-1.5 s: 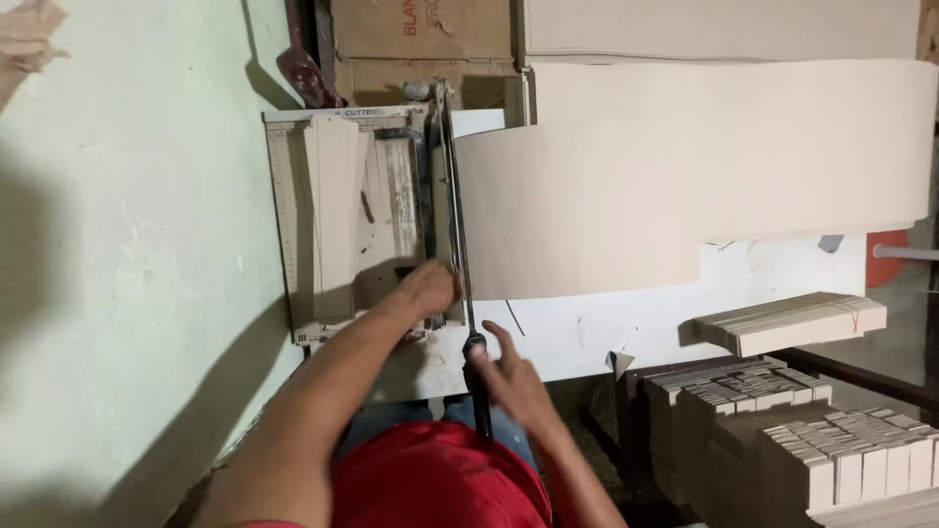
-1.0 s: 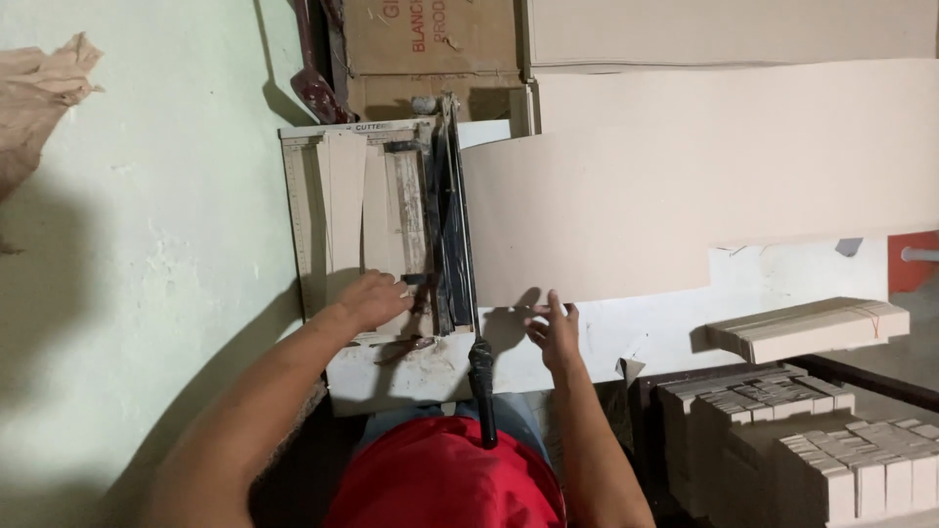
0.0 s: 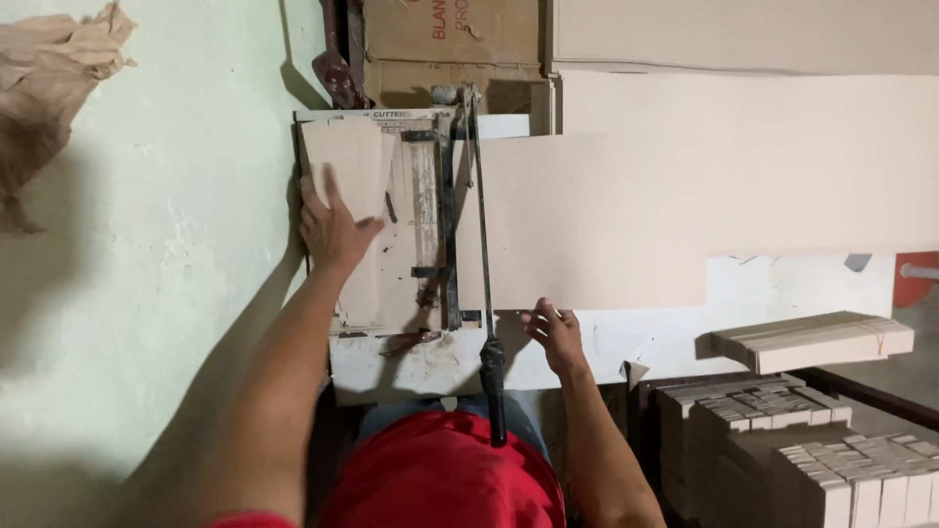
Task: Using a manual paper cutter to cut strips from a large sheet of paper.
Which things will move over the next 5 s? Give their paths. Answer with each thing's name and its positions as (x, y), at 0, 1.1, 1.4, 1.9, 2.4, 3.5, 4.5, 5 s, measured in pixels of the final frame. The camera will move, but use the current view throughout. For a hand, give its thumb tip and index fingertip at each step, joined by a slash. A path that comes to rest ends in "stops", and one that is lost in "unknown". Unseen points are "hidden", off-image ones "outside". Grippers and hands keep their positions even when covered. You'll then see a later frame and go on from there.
large beige paper sheet: (584, 221) (578, 220) (584, 213) (595, 220) (595, 220) (581, 203) (587, 207) (588, 244)
beige paper strip: hidden hidden hidden hidden hidden hidden (457, 223) (364, 196)
left hand: (383, 220)/(327, 166) (464, 280)/(461, 221) (463, 280)/(455, 231) (463, 281)/(460, 219) (461, 304)/(456, 309) (467, 282)/(462, 215) (480, 297)/(466, 304) (383, 283)/(386, 284)
right hand: (544, 298)/(540, 308) (539, 290)/(526, 305) (463, 375)/(499, 327) (480, 365)/(494, 326) (531, 333)/(525, 327) (522, 287)/(517, 306) (529, 326)/(532, 318) (561, 321)/(561, 329)

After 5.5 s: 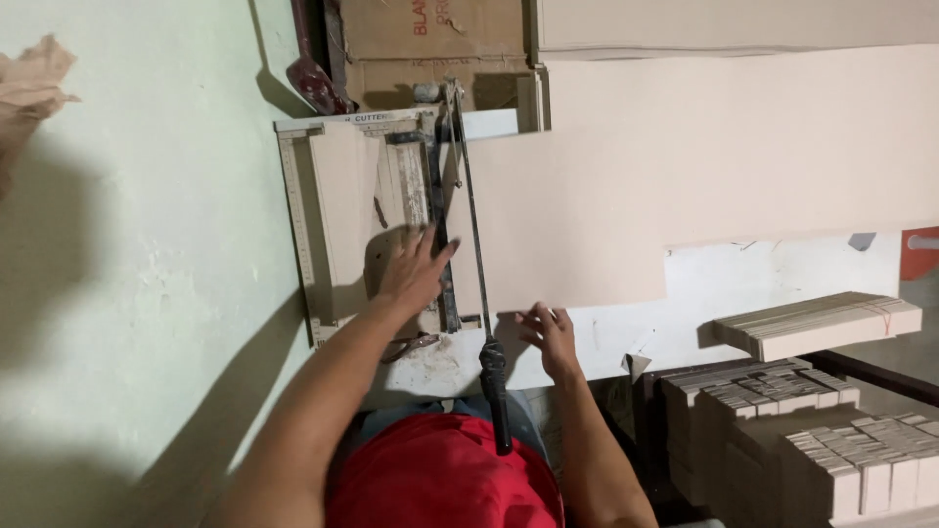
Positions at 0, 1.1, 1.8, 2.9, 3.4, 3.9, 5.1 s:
large beige paper sheet: (555, 220) (564, 203) (564, 203) (543, 220) (540, 219) (545, 226) (530, 216)
beige paper strip: hidden (456, 213) (340, 215) hidden hidden hidden hidden
left hand: (449, 283)/(454, 242) (459, 234)/(452, 222) (364, 311)/(366, 311) (455, 286)/(446, 230) (448, 286)/(445, 224) (437, 253)/(449, 258) (438, 265)/(428, 208)
right hand: (538, 304)/(535, 309) (491, 369)/(510, 331) (505, 319)/(503, 315) (529, 303)/(526, 310) (463, 378)/(484, 338) (476, 383)/(498, 340) (526, 295)/(518, 308)

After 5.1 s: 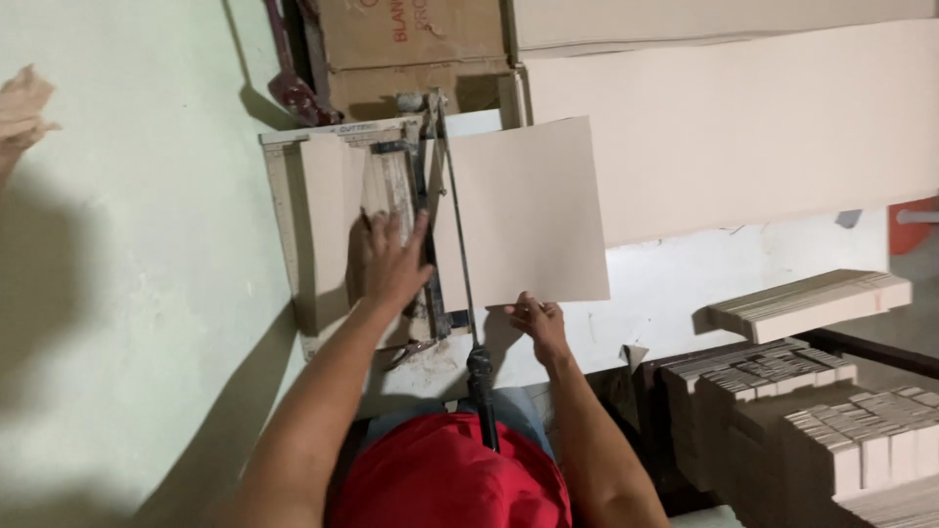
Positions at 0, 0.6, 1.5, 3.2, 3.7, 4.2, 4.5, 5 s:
large beige paper sheet: (521, 214) (522, 211) (522, 213) (522, 213) (522, 213) (521, 222) (503, 260) (495, 215)
beige paper strip: hidden hidden hidden (442, 216) (444, 233) (332, 220) hidden hidden
left hand: (433, 267)/(421, 212) (442, 287)/(433, 227) (459, 308)/(456, 302) (445, 289)/(441, 223) (463, 306)/(452, 314) (376, 284)/(362, 237) (347, 235)/(307, 188) (458, 280)/(441, 220)
right hand: (522, 292)/(516, 305) (455, 377)/(476, 338) (487, 376)/(499, 339) (471, 379)/(484, 334) (505, 344)/(504, 335) (547, 288)/(546, 302) (528, 329)/(528, 344) (512, 292)/(503, 303)

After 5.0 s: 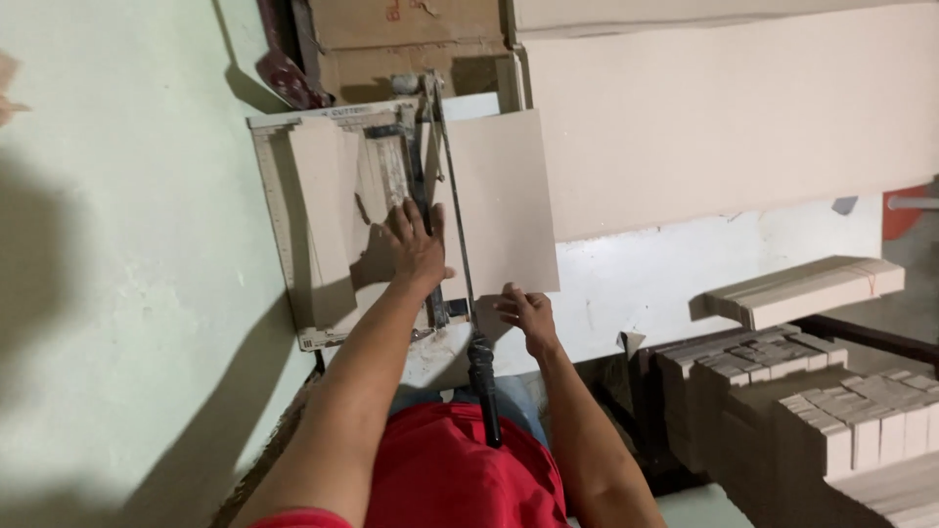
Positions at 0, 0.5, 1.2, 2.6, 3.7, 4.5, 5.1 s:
large beige paper sheet: (493, 204) (498, 203) (505, 209) (481, 208) (493, 216) (484, 242) (471, 202)
beige paper strip: hidden hidden hidden hidden (445, 223) (332, 209) hidden
left hand: (455, 271)/(437, 209) (443, 269)/(436, 211) (440, 252)/(449, 250) (445, 283)/(425, 217) (468, 296)/(474, 271) (362, 301)/(363, 299) (446, 281)/(430, 219)
right hand: (510, 282)/(501, 293) (466, 362)/(479, 329) (509, 321)/(519, 296) (484, 330)/(515, 286) (491, 319)/(503, 305) (523, 285)/(524, 272) (507, 270)/(513, 245)

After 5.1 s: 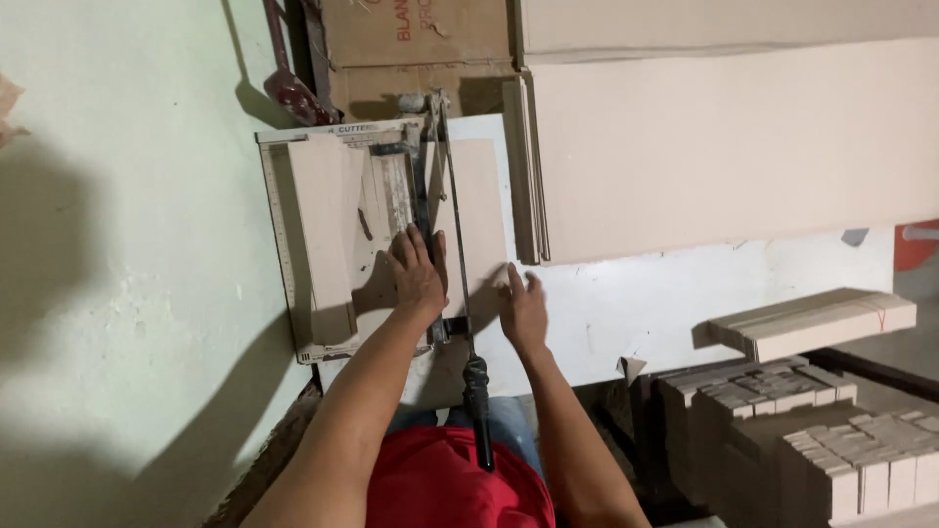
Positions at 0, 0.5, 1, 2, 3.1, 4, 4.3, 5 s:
large beige paper sheet: (471, 226) (481, 229) (487, 229) (457, 230) (472, 229) (478, 222) (474, 227) (445, 232)
beige paper strip: hidden (445, 225) (433, 250) hidden hidden hidden hidden hidden
beige paper strip: hidden hidden hidden hidden (445, 228) (353, 231) (330, 222) hidden
left hand: (443, 303)/(429, 242) (447, 304)/(438, 234) (443, 326)/(434, 340) (431, 297)/(434, 262) (445, 301)/(437, 230) (379, 334)/(386, 333) (350, 315)/(356, 312) (411, 301)/(423, 275)
right hand: (504, 295)/(511, 270) (463, 382)/(481, 343) (498, 303)/(512, 295) (481, 256)/(480, 249) (466, 374)/(480, 339) (477, 282)/(502, 269) (479, 273)/(487, 273) (458, 270)/(453, 259)

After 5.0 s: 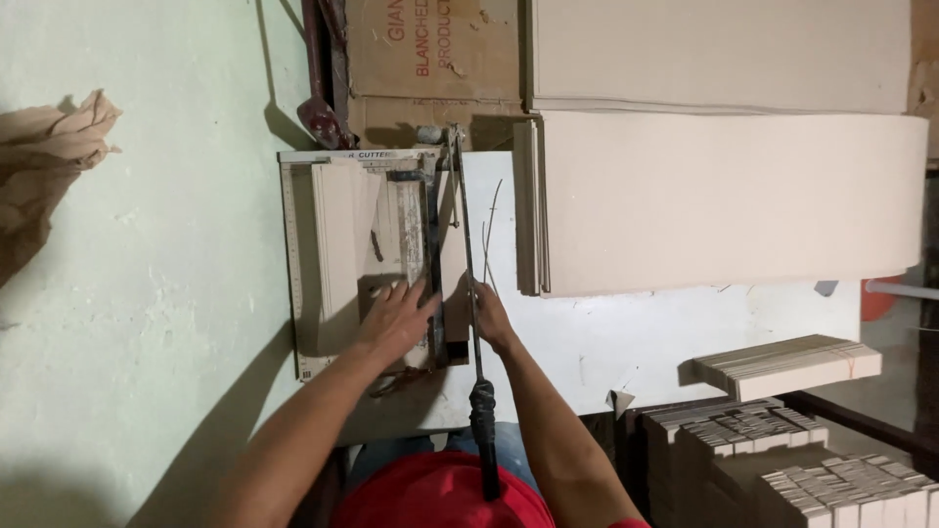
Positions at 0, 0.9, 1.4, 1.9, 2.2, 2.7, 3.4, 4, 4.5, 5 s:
paper cutter blade arm with black handle: (475, 337) (467, 318) (480, 347) (476, 336) stops
large beige paper sheet: (455, 257) (455, 253) (454, 261) (348, 256) (346, 260) hidden hidden hidden hidden hidden
left hand: (420, 321)/(434, 297) (445, 315)/(443, 248) (472, 322)/(464, 309) (354, 344)/(353, 350) (349, 338)/(378, 325) (363, 294)/(319, 241) (378, 251)/(385, 224) (360, 252)/(370, 208) (585, 306)/(555, 278) (584, 283)/(553, 282)
right hand: (466, 294)/(460, 283) (460, 396)/(479, 364) (483, 436)/(498, 389) (556, 440)/(558, 426) (564, 477)/(566, 471) outside/(557, 520) (606, 476)/(605, 462) (595, 490)/(594, 480) (590, 428)/(593, 415) (630, 362)/(627, 350)

